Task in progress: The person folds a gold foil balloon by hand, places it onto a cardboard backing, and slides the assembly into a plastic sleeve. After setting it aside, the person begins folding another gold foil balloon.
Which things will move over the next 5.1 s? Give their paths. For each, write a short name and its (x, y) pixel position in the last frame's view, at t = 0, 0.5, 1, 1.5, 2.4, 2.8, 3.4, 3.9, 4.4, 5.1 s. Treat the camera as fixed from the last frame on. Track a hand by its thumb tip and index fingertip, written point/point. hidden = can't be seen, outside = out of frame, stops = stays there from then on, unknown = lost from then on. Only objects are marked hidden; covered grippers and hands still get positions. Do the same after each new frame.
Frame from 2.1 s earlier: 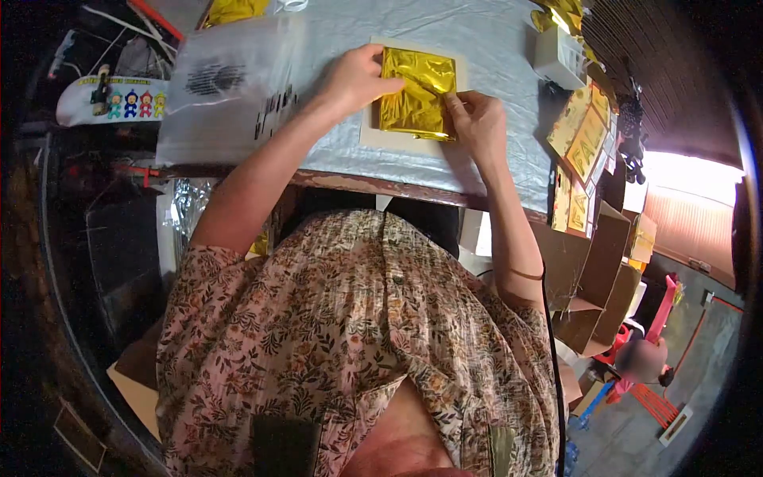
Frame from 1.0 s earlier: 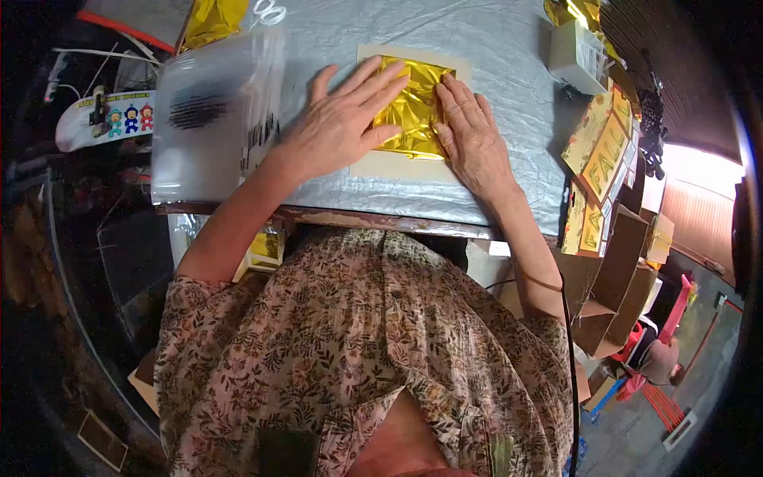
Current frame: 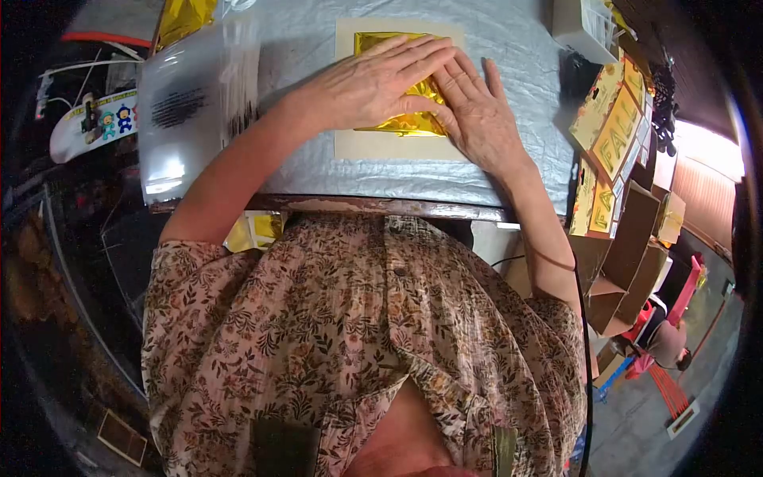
thin white plastic straw: hidden hidden hidden hidden (419, 156) (417, 151) (422, 146) (426, 146) (434, 146) (459, 151)
left hand: (430, 105)/(453, 53) (429, 107)/(448, 43) (426, 106)/(447, 57) (427, 106)/(444, 60) (422, 108)/(443, 58) (424, 111)/(444, 58) (430, 124)/(452, 65) (429, 123)/(449, 62) (430, 128)/(453, 64) (430, 129)/(454, 65)
right hand: (429, 106)/(434, 59) (439, 103)/(439, 57) (600, 26)/(620, 24) (615, 43)/(607, 41) (427, 172)/(437, 169) (424, 169)/(431, 167) (429, 159)/(440, 161) (431, 161)/(443, 161) (437, 160)/(447, 161) (462, 166)/(469, 155)

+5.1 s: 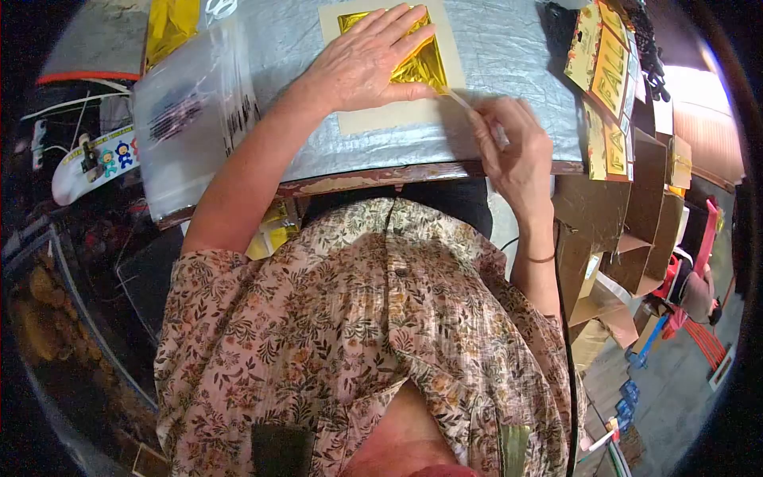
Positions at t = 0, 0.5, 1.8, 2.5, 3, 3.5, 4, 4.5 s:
thin white plastic straw: (464, 104) (458, 88) outside outside outside hidden hidden hidden
left hand: (430, 91)/(440, 25) (428, 88)/(433, 21) (420, 97)/(443, 32) (425, 89)/(442, 31) (426, 88)/(443, 35) (430, 90)/(448, 41) stops
right hand: (471, 117)/(475, 106) (476, 96)/(479, 93) outside outside outside outside (447, 26)/(426, 4) (447, 31)/(419, 7)

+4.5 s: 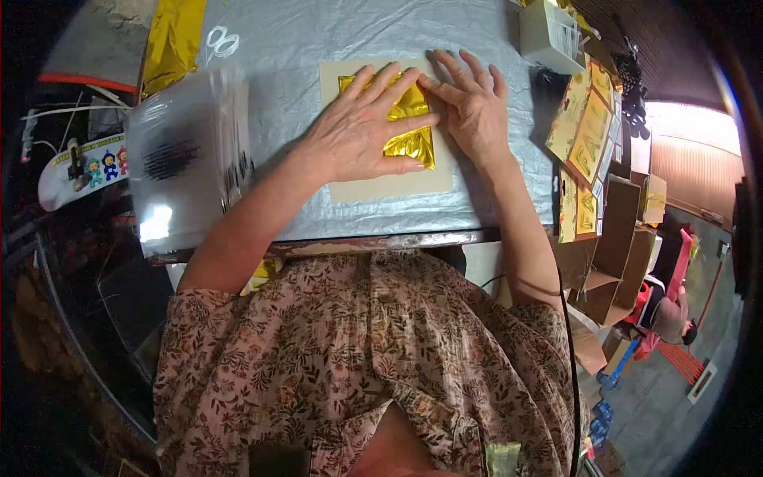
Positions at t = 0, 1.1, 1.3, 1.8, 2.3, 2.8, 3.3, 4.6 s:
folded gold foil balloon: (386, 123) (389, 119) (390, 120) (389, 122) (442, 124) (491, 142) (495, 147) (477, 115)
cardboard backing card: (385, 129) (389, 123) (390, 125) (389, 125) (435, 126) (475, 145) (482, 146) (470, 121)
left hand: (418, 162)/(437, 118) (419, 165)/(415, 80) (418, 165)/(415, 80) (419, 170)/(420, 79) (485, 148)/(496, 82) (545, 31)/(539, 19) (577, 22)/(574, 17) (180, 216)/(169, 198)
right hand: (442, 100)/(419, 76) (427, 97)/(456, 115) (434, 94)/(456, 107) (426, 130)/(427, 136) (477, 146)/(471, 148) (520, 169)/(513, 164) (524, 172)/(516, 165) (507, 157)/(497, 149)

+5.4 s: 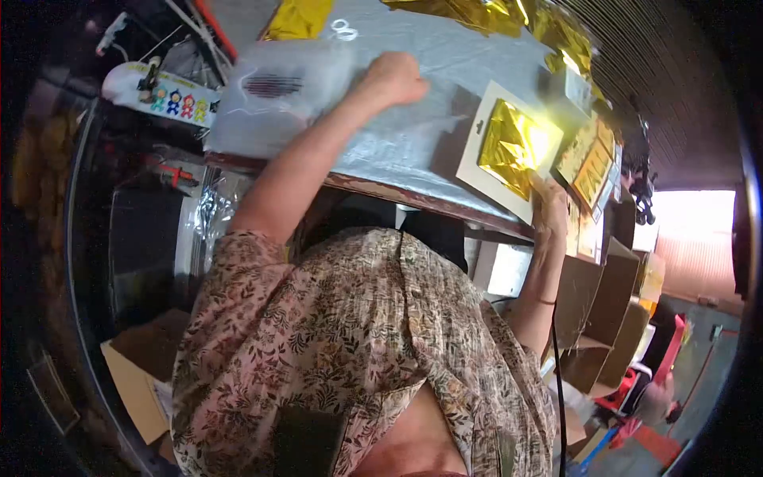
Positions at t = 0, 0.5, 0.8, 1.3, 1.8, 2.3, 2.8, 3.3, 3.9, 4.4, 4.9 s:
folded gold foil balloon: (519, 149) (507, 160) (498, 169) (496, 170) (492, 151) (488, 145) (479, 138) (467, 123) (481, 114) (462, 115) (464, 122)
cardboard backing card: (513, 151) (503, 162) (496, 173) (494, 175) (489, 156) (487, 149) (477, 142) (465, 127) (478, 116) (455, 117) (458, 125)
clear plastic sleeve: (376, 93) (425, 109) (423, 108) (426, 111) (423, 110) (429, 112) (422, 112) (421, 100) (429, 87) (434, 100) (429, 100)
left hand: (420, 84)/(405, 84) (439, 133)/(425, 114) (437, 136)/(425, 115) (433, 126)/(428, 118) (427, 139)/(415, 140) (445, 148)/(433, 148) (444, 147)/(432, 148) (447, 145)/(439, 141) (410, 78)/(446, 73) (434, 88)/(472, 85) (395, 71)/(436, 64)
right hand: (532, 172)/(527, 175) (528, 178)/(525, 184) (524, 186)/(523, 193) (519, 186)/(516, 190) (514, 169)/(511, 176) (509, 162)/(505, 167) (499, 157)/(495, 162) (487, 141)/(487, 153) (504, 145)/(496, 141) (482, 146)/(480, 139) (490, 151)/(483, 137)

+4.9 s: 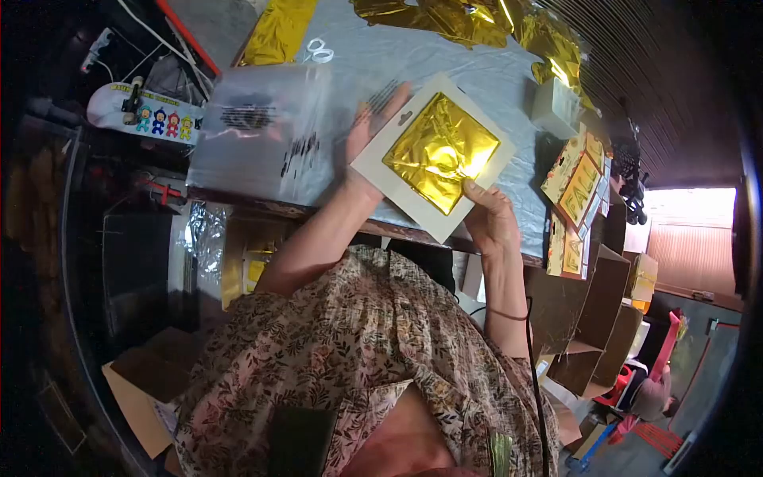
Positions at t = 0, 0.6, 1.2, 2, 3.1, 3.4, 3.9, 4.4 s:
folded gold foil balloon: (441, 153) (434, 138) (443, 131) (459, 185) (447, 182) (448, 173) (431, 174) (430, 176)
cardboard backing card: (435, 156) (428, 142) (435, 137) (460, 184) (449, 176) (449, 167) (433, 168) (432, 171)
clear plastic sleeve: (405, 131) (423, 140) (435, 139) (461, 182) (450, 173) (450, 162) (434, 164) (433, 167)
left hand: (369, 102)/(412, 90) (433, 146)/(458, 141) (426, 172)/(450, 160) (480, 126)/(477, 128) (448, 122)/(447, 122) (427, 110)/(428, 109) (405, 103)/(411, 103) (417, 95)/(431, 108)
right hand: (469, 183)/(463, 166) (455, 173)/(459, 162) (469, 172)/(466, 157) (506, 174)/(508, 143) (493, 168)/(494, 162) (515, 137)/(505, 136) (491, 154)/(488, 148) (502, 143)/(499, 142)

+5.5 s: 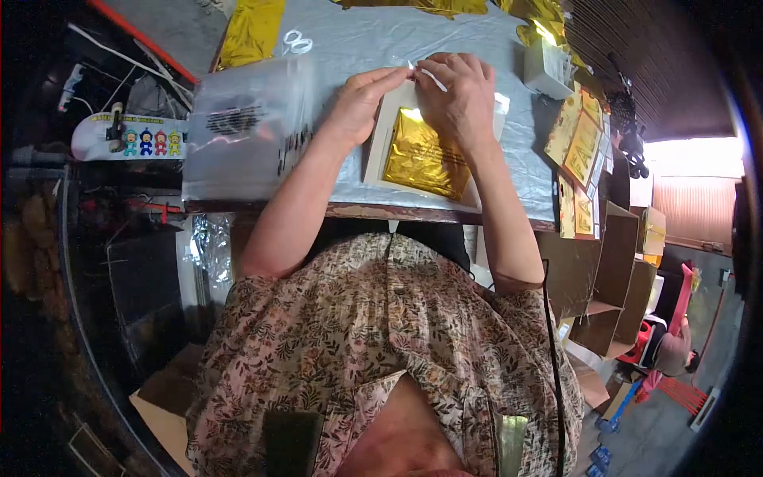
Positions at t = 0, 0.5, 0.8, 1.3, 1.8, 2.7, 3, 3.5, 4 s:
folded gold foil balloon: (429, 154) (430, 154) (431, 152) (435, 157) (433, 138) (423, 141) stops
cardboard backing card: (432, 147) (433, 147) (433, 145) (437, 149) (435, 129) (424, 135) stops
clear plastic sleeve: (432, 144) (433, 143) (433, 141) (437, 147) (435, 129) (425, 133) stops
left hand: (402, 72)/(416, 73) (406, 77)/(420, 78) (405, 72)/(420, 74) (409, 75)/(423, 83) (391, 65)/(405, 64) (391, 93)/(397, 85) (386, 98)/(391, 88) (382, 92)/(388, 76) (388, 82)/(397, 77)
right hand: (424, 76)/(423, 64) (429, 76)/(432, 70) (465, 58)/(466, 44) (429, 87)/(427, 74) (574, 66)/(562, 56) (547, 160)/(552, 126) (434, 135)/(451, 99) (455, 109)/(470, 71) (459, 97)/(457, 87)

